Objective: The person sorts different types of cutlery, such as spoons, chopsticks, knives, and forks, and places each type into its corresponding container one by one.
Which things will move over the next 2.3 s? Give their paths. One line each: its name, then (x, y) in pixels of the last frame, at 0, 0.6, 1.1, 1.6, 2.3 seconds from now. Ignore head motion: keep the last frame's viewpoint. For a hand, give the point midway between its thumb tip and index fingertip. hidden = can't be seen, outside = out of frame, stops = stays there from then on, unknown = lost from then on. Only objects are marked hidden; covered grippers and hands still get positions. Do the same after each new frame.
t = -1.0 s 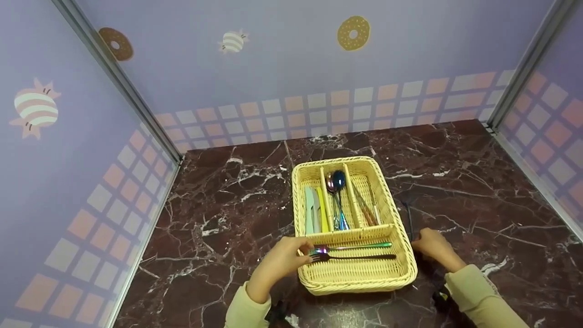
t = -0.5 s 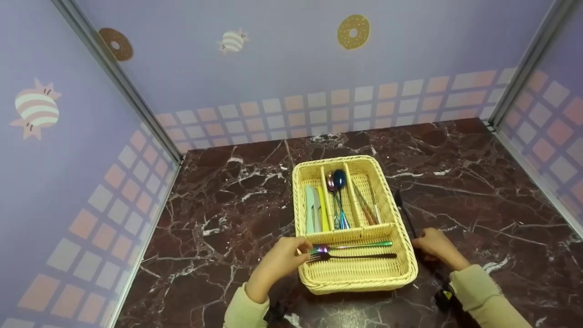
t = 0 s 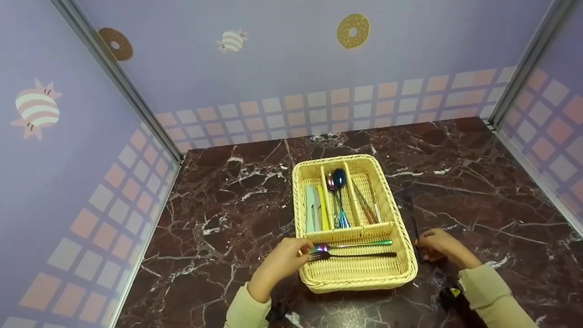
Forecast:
blue metallic fork: (414, 221) (420, 218) (396, 200) (353, 212) (362, 240)
left hand: (308, 248) (311, 250) (332, 228) (352, 211) (347, 236)
right hand: (412, 242) (417, 233) (404, 212) (380, 221) (384, 199)

